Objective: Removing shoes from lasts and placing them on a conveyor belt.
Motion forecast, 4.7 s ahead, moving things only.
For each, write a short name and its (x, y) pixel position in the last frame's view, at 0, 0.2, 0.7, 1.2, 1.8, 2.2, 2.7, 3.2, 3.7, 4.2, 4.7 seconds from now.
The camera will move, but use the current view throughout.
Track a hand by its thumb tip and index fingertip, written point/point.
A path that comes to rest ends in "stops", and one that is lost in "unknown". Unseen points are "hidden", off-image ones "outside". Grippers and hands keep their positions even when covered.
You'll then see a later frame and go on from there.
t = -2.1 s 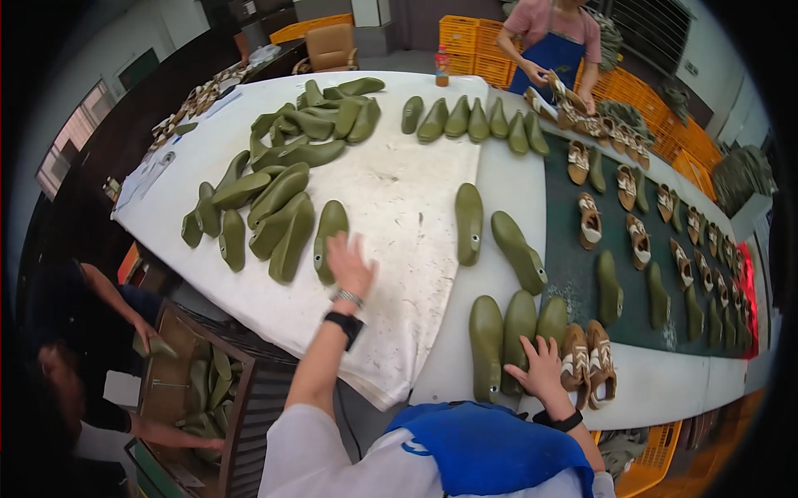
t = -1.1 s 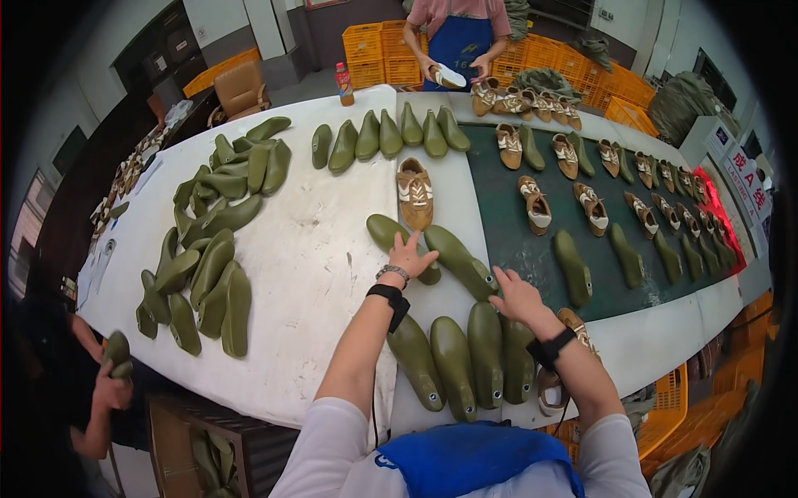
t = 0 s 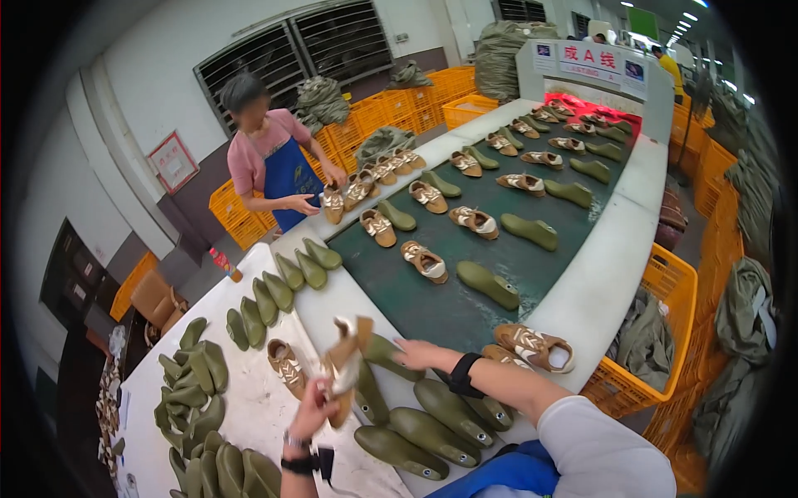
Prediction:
green shoe last: (262, 476) (262, 476) (262, 476) (262, 476) (262, 476) (262, 476) (262, 476) (262, 476) (291, 485) (332, 442) (352, 423)
brown sneaker with white stripes: (343, 370) (366, 430) (432, 468) (468, 406) (466, 413) (460, 413) (464, 413) (487, 403) stops
left hand: (337, 406)/(328, 384) (348, 464)/(338, 444) (371, 458)/(392, 442) (457, 436)/(452, 423) (438, 447)/(438, 429) (457, 464)/(466, 458) (457, 444)/(435, 422) (327, 493)/(305, 486) outside/(299, 496) (341, 459)/(328, 460) (322, 346)/(289, 339)
right hand: (396, 361)/(392, 349) (399, 380)/(383, 388) (447, 463)/(433, 449) (497, 426)/(479, 409) (498, 431)/(485, 433) (501, 402)/(501, 376) (508, 454)/(495, 439) (526, 418)/(511, 403) (515, 402)/(504, 392) (502, 401)/(489, 393) (530, 382)/(522, 373)

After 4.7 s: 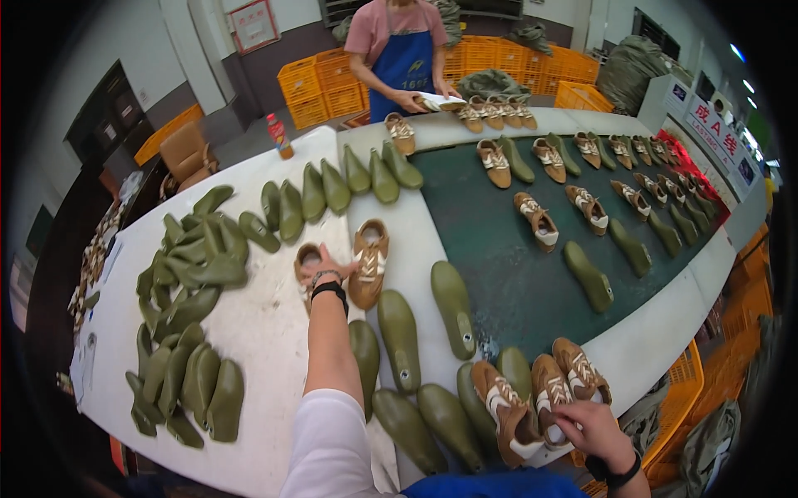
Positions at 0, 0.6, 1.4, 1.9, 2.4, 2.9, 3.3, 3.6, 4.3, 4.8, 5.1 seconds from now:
green shoe last: (453, 308) (453, 308) (453, 308) (453, 308) (453, 308) (453, 308) (453, 308) (453, 308) (432, 297) (510, 275) (527, 281)
brown sneaker with white stripes: (308, 271) (333, 256) (658, 341) (689, 349) (675, 360) (652, 378) (652, 378) (632, 378) (395, 420) (419, 388) (453, 342)
brown sneaker with white stripes: (368, 263) (363, 259) (635, 398) (617, 396) (619, 351) stops
left hand: (355, 267)/(321, 244) (357, 257)/(355, 241) (641, 367)/(654, 378) (657, 379)/(684, 377) (649, 388)/(666, 368) (618, 381)/(634, 369) (622, 399)/(639, 390) (607, 397)/(621, 392) (383, 446)/(355, 427) (404, 417)/(378, 394) (435, 371)/(415, 340)
right hand: (559, 424)/(558, 412) (576, 420)/(576, 412) (643, 406)/(649, 389) (639, 381)/(639, 378) (657, 372)/(665, 356) (634, 399)/(632, 396) (642, 389)/(655, 377) (630, 380)/(643, 362) (431, 341)/(427, 329) (527, 305)/(522, 300) (535, 308)/(525, 297)

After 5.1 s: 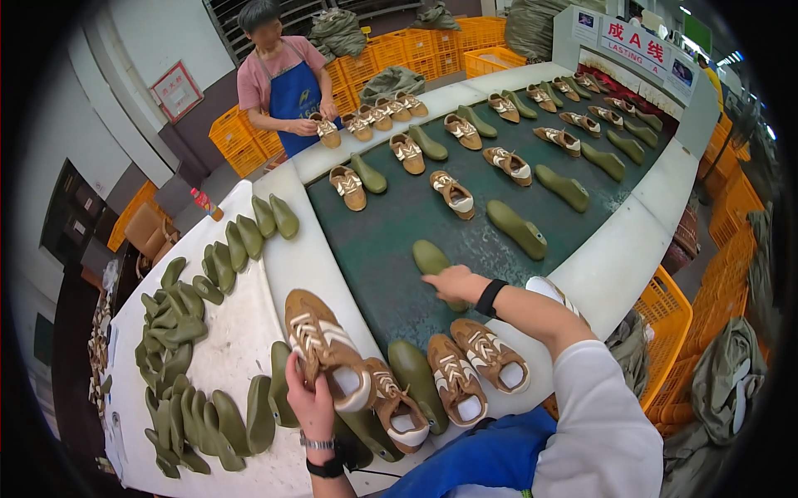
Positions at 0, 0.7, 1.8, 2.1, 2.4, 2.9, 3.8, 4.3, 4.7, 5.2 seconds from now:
green shoe last: (308, 350) (308, 351) (338, 314) (372, 300) (372, 303) (396, 318) stops
green shoe last: (436, 268) (457, 260) stops
brown sneaker with white stripes: (397, 406) (397, 406) (397, 406) (397, 406) (397, 406) (397, 406) (396, 412) (443, 386) (449, 403) (450, 405)
brown sneaker with white stripes: (325, 349) (382, 239) (412, 244) stops
brown sneaker with white stripes: (555, 299) (555, 299) (555, 299) (555, 299) (555, 299) (555, 299) (555, 299) (555, 299) (555, 299) (518, 303)
brown sneaker with white stripes: (456, 380) (456, 380) (456, 380) (456, 380) (456, 380) (456, 380) (449, 372) (477, 339) (461, 370) (464, 374)
left hand: (318, 375)/(293, 352) (329, 383)/(310, 364) (336, 318)/(318, 303) (375, 318)/(366, 293) (377, 322)/(362, 298) (372, 386)/(364, 355) (386, 415)/(373, 409) (434, 397)/(422, 388) (441, 413)/(433, 400) (460, 405)/(443, 377)
right hand: (437, 295)/(426, 286) (402, 263)/(392, 253) (542, 396)/(531, 383) (541, 398)/(532, 383) (532, 403)/(524, 389) (516, 390)/(514, 374) (463, 405)/(457, 393) (502, 408)/(498, 395) (500, 411)/(499, 396) (538, 339)/(542, 327)

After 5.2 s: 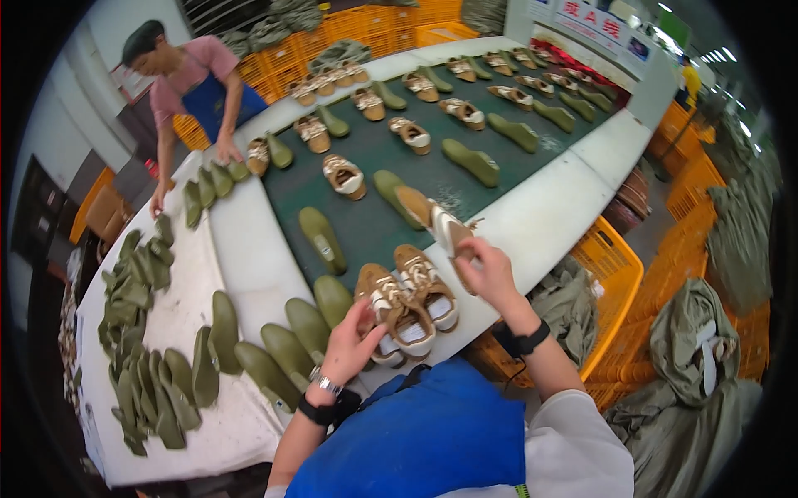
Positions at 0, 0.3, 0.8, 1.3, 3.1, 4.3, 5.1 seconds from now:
green shoe last: (224, 331) (224, 331) (224, 331) (224, 331) (235, 294) (278, 258) (263, 286)
brown sneaker with white stripes: (440, 230) (335, 269) (336, 290) (328, 297) (476, 271) (301, 191) (321, 184)
brown sneaker with white stripes: (395, 309) hidden hidden hidden (409, 299) stops
left hand: (384, 328)/(367, 301) (366, 313)/(332, 275) (331, 324)/(313, 301) (317, 327)/(309, 314) (243, 310)/(228, 310) (282, 278)/(264, 264) (263, 293)/(245, 275)
right hand: (462, 265)/(465, 252) (373, 358)/(368, 349) (371, 314)/(354, 294) (371, 329)/(343, 322) (492, 295)/(493, 281) (332, 214)/(314, 206) (483, 329)/(474, 317)

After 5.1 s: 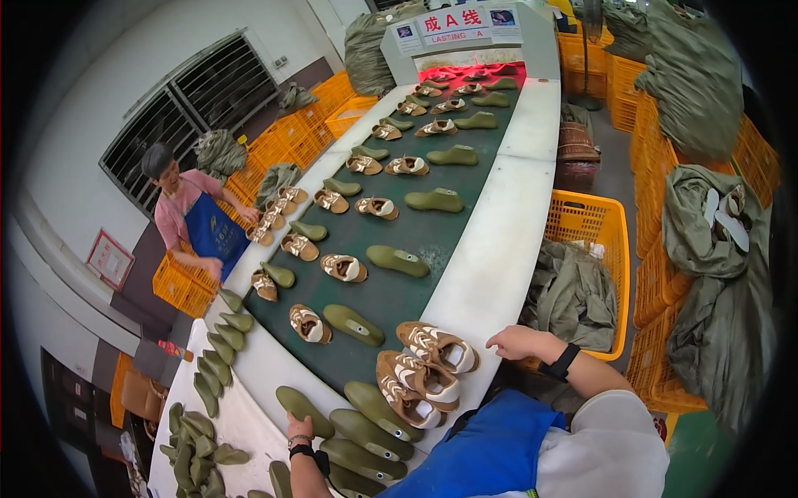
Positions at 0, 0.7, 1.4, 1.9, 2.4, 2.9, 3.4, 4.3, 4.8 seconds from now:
green shoe last: hidden (289, 480) (292, 485) (291, 431) (295, 418) (293, 404) stops
green shoe last: hidden hidden (241, 461) (241, 461) (241, 461) (238, 465) (275, 427) stops
green shoe last: hidden (228, 442) (228, 442) (228, 442) (228, 442) (228, 442) (228, 442) (280, 454) (245, 396)
left hand: (309, 417)/(287, 408) (393, 488)/(373, 483) (304, 470)/(280, 470) (301, 436)/(283, 415) (327, 410)/(304, 404) (259, 459)/(254, 460) (273, 430)/(253, 426) (244, 446)/(239, 448) (235, 429)/(229, 430)
right hand: (500, 353)/(488, 348) (517, 287)/(509, 276) (514, 289)/(508, 277) (515, 289)/(511, 277) (519, 287)/(513, 276) (531, 289)/(524, 277) (532, 286)/(526, 275) (523, 292)/(517, 281) (518, 297)/(512, 286)

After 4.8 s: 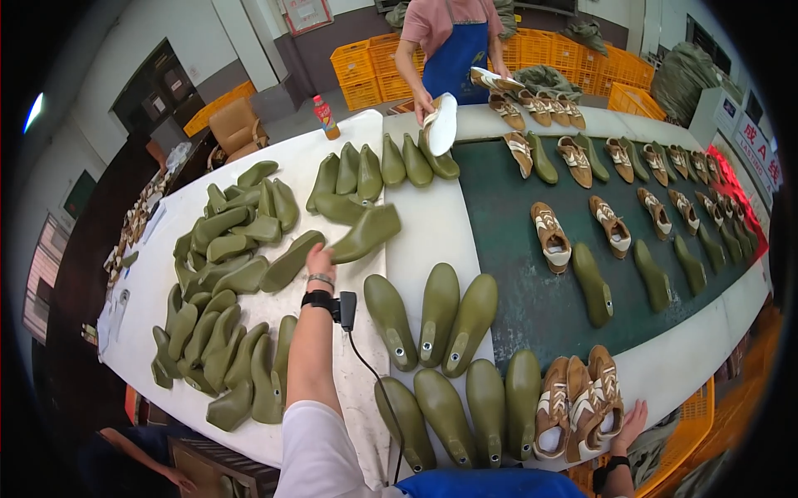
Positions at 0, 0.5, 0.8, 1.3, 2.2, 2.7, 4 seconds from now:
green shoe last: (471, 324) (471, 324) (471, 324) (471, 324) (471, 324) (471, 324) (534, 301)
green shoe last: (365, 233) (384, 230) stops
green shoe last: (284, 349) (292, 354) (352, 332) (368, 320) stops
green shoe last: (263, 378) (263, 378) (263, 378) (264, 363) (336, 342) stops
green shoe last: hidden hidden hidden hidden (250, 394) (306, 380) (308, 393)
left hand: (316, 250)/(306, 243) (296, 370)/(276, 362) (355, 342)/(339, 339) (287, 391)/(251, 362) (297, 460)/(290, 448) (304, 410)/(277, 376) (526, 312)/(523, 296)
right hand: (630, 410)/(637, 398) (635, 408)/(641, 397) (633, 405)/(640, 394) (638, 403)/(644, 393) (642, 399)/(648, 388) (635, 406)/(641, 393) (617, 419)/(627, 405)

